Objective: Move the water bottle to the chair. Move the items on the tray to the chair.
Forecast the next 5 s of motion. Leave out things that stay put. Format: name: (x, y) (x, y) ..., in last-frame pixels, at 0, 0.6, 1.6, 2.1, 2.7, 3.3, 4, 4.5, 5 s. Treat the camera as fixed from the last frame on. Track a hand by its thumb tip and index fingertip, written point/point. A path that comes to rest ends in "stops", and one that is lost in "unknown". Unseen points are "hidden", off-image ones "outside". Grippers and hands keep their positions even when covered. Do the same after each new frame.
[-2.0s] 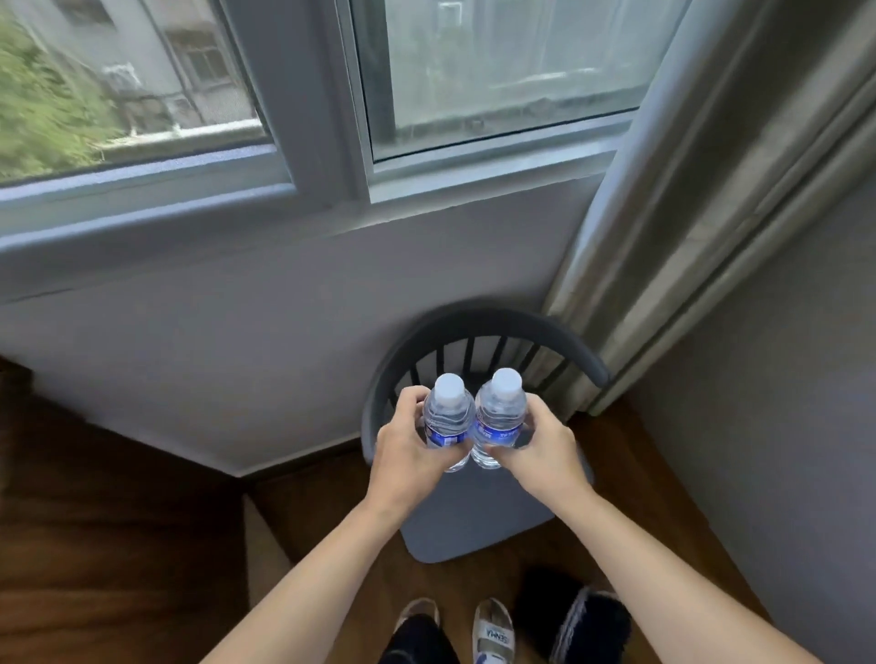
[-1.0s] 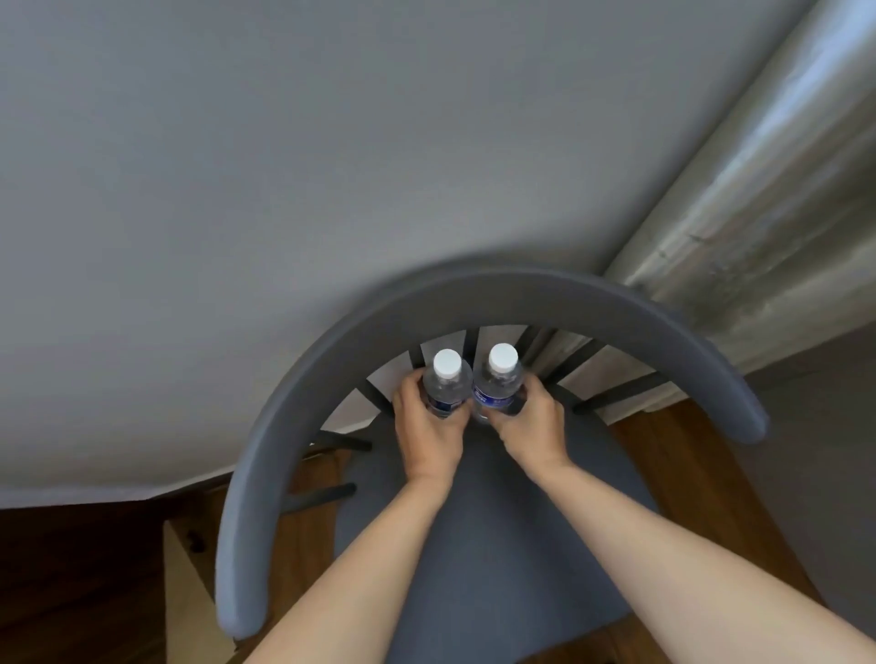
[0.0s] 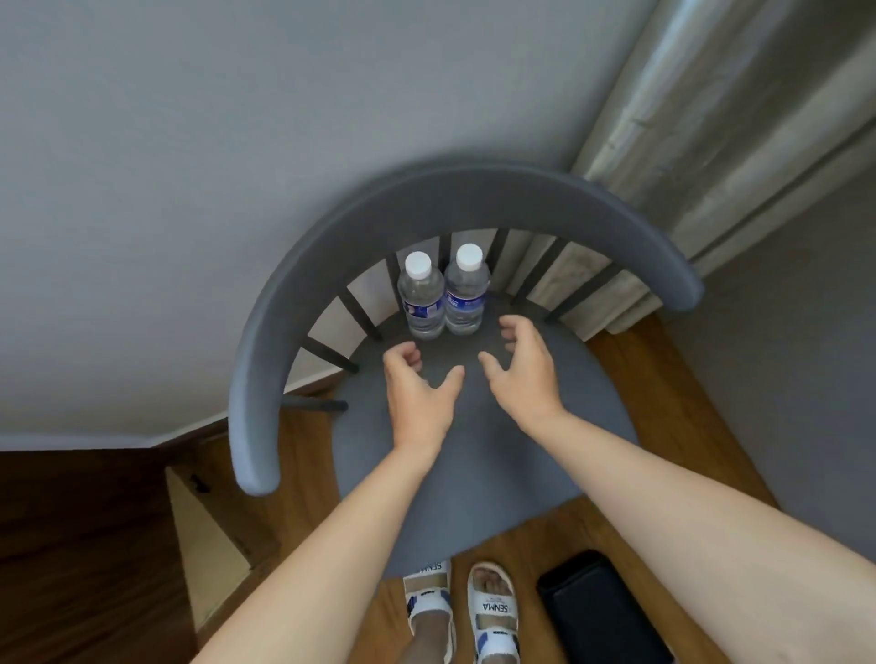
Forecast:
black trash bin with liner: (602, 616) (602, 616) (596, 628) (585, 615) (572, 555) (551, 557) (551, 557) hidden hidden
left hand: (460, 369)/(415, 348) (598, 588)/(560, 562) outside (550, 627)/(552, 624) (559, 612)/(543, 571) outside unknown
right hand: (483, 357)/(502, 324) (668, 577)/(673, 555) outside (648, 625)/(643, 603) (635, 598)/(633, 567) outside unknown

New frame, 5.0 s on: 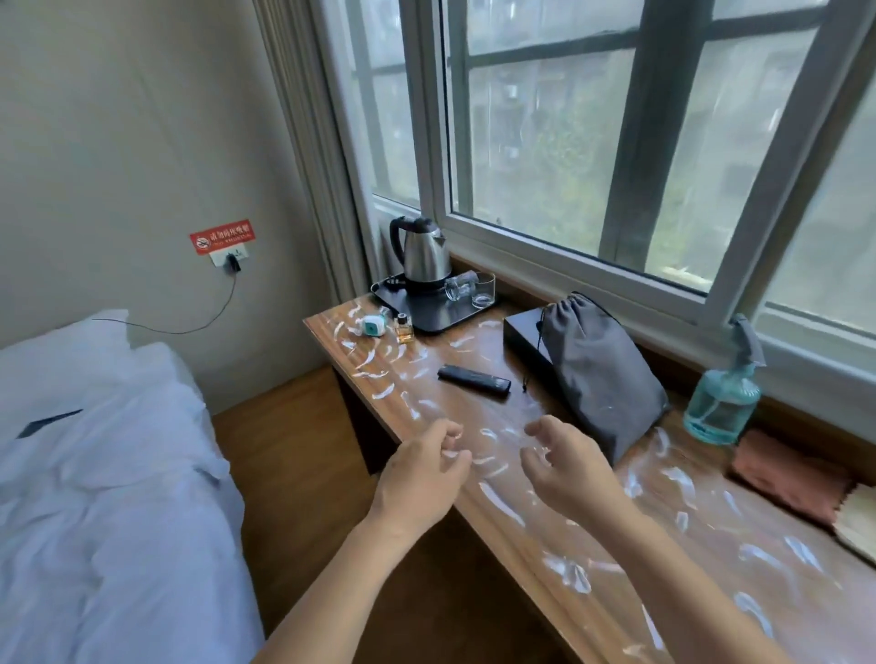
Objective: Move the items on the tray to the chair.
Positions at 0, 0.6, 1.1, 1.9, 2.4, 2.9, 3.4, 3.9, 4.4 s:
black remote control: (475, 379) (475, 379) (461, 376) (440, 340) (387, 282) (377, 271) stops
teal and white plug-in repellent: (372, 324) (372, 324) (372, 324) (376, 327) (376, 326) (380, 332) (385, 312) (427, 304) (441, 312)
amber perfume bottle: (404, 329) (404, 329) (404, 329) (404, 329) (404, 329) (404, 329) (403, 330) (427, 310) (439, 322)
left hand: (467, 449)/(461, 429) (404, 353)/(408, 344) (377, 319)/(384, 315) (372, 307)/(379, 302) (362, 309)/(371, 308) (365, 318)/(375, 314) (369, 301)/(373, 300) (412, 294)/(417, 290) (426, 302)/(429, 298)
right hand: (523, 446)/(525, 427) (453, 370)/(457, 363) (465, 386)/(467, 368) (449, 360)/(454, 347) (400, 301)/(408, 292) (408, 292)/(416, 291) (383, 326)/(405, 322) (413, 305)/(425, 301) (426, 317)/(440, 312)

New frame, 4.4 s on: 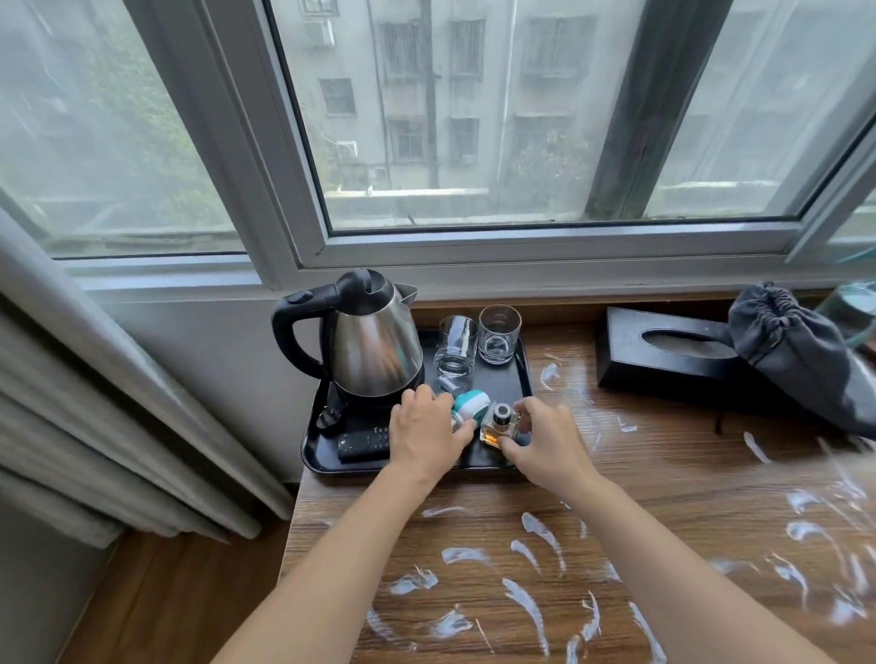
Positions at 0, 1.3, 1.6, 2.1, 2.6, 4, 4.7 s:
black remote control: (376, 444) (376, 444) (382, 425) (393, 428) (646, 495) outside outside
teal and white plug-in repellent: (469, 407) (468, 414) (470, 413) (500, 419) (725, 495) outside outside
amber perfume bottle: (498, 426) (503, 431) (504, 431) (541, 442) (788, 547) outside outside
black tray with kettle and glasses: (422, 400) (426, 404) (431, 404) (452, 406) (660, 460) outside outside
left hand: (472, 415)/(446, 403) (357, 394)/(323, 346) (366, 402)/(321, 342) (379, 407)/(334, 322) (582, 440)/(543, 320) outside outside
right hand: (500, 439)/(511, 414) (521, 391)/(511, 366) (520, 398)/(506, 369) (541, 401)/(546, 366) (799, 492)/(826, 451) outside outside

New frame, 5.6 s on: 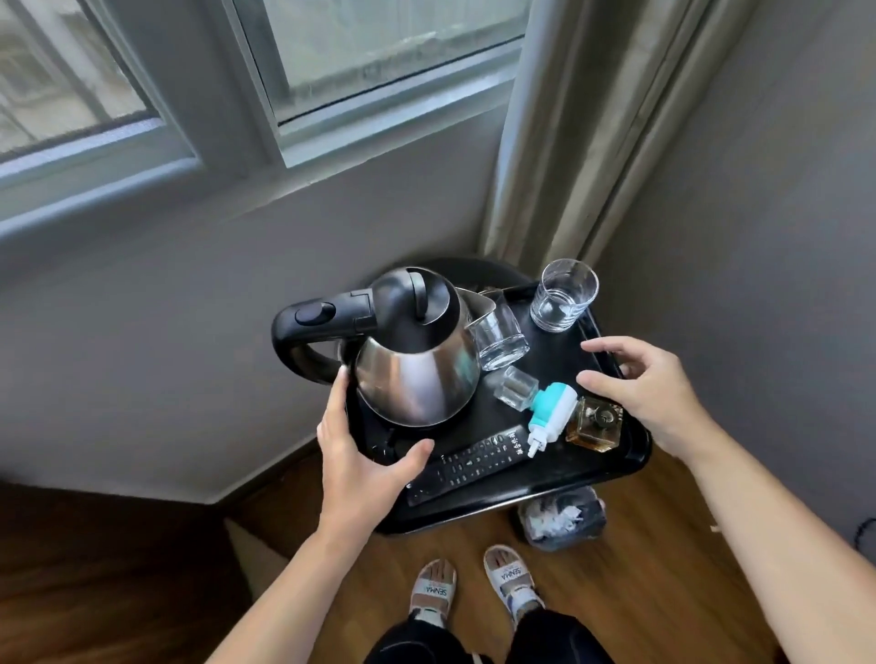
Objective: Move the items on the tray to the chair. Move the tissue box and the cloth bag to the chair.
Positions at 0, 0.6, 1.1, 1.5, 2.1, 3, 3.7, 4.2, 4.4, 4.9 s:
black remote control: (468, 464) (486, 452) (468, 447) (460, 441) stops
teal and white plug-in repellent: (550, 411) (531, 400) (502, 406) (490, 401) stops
amber perfume bottle: (594, 424) (560, 397) (522, 402) (507, 396) (504, 397) hidden hidden hidden hidden hidden
black tray with kettle and glasses: (490, 411) (494, 403) (471, 409) (461, 406) (459, 402) (448, 434) stops
left hand: (431, 448)/(349, 369) (464, 434)/(401, 395) (448, 431)/(398, 408) (441, 426)/(392, 411) (432, 430)/(397, 419) (272, 608)/(201, 595) unknown
right hand: (577, 378)/(583, 347) (544, 380)/(540, 357) (510, 389)/(507, 368) (496, 385)/(493, 367) (492, 379)/(486, 364) (336, 536)/(303, 488) outside unknown

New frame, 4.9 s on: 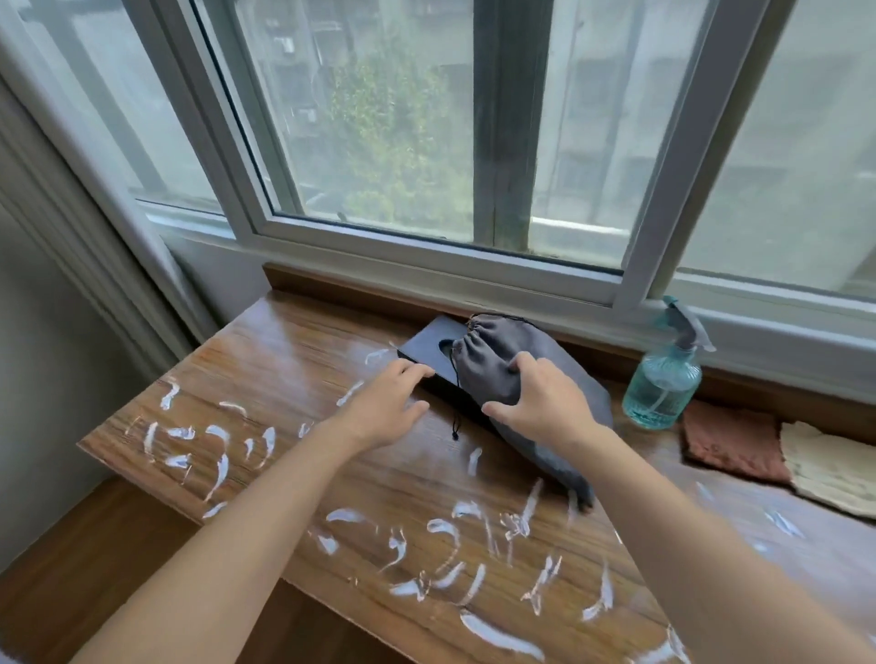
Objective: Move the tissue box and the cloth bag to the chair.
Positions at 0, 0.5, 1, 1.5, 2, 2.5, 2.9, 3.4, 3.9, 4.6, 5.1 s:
black tissue box: (445, 359) (471, 372) (473, 364) (622, 424) outside outside outside outside outside outside outside
gray drawstring cloth bag: (534, 390) (545, 389) (604, 413) (840, 579) outside hidden hidden hidden outside outside outside
left hand: (424, 403)/(429, 370) (446, 387)/(464, 362) (444, 380)/(463, 354) (597, 454)/(621, 419) outside outside outside outside outside outside outside
right hand: (484, 406)/(513, 380) (543, 381)/(548, 379) (617, 370)/(617, 370) outside unknown

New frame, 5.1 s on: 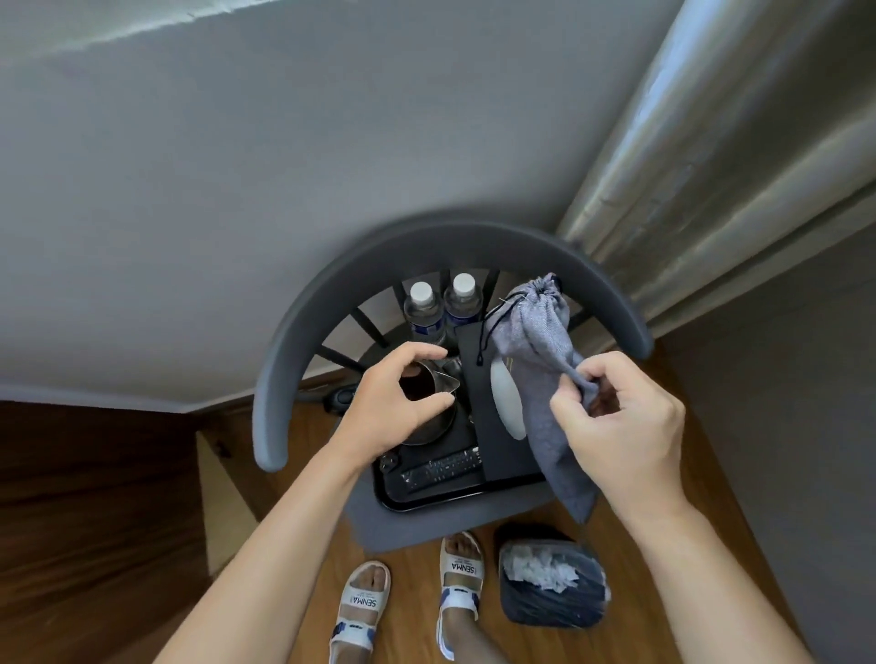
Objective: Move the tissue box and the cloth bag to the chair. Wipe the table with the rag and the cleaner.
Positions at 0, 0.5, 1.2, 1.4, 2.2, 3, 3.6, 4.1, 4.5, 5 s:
gray drawstring cloth bag: (545, 383) (446, 349) (450, 370) stops
left hand: (449, 395)/(446, 354) (418, 383)/(382, 326) (372, 404)/(371, 342) (354, 409)/(350, 352) outside unknown
right hand: (569, 381)/(578, 388) (441, 348)/(446, 353) (417, 389)/(411, 356) (406, 395)/(399, 363) outside unknown

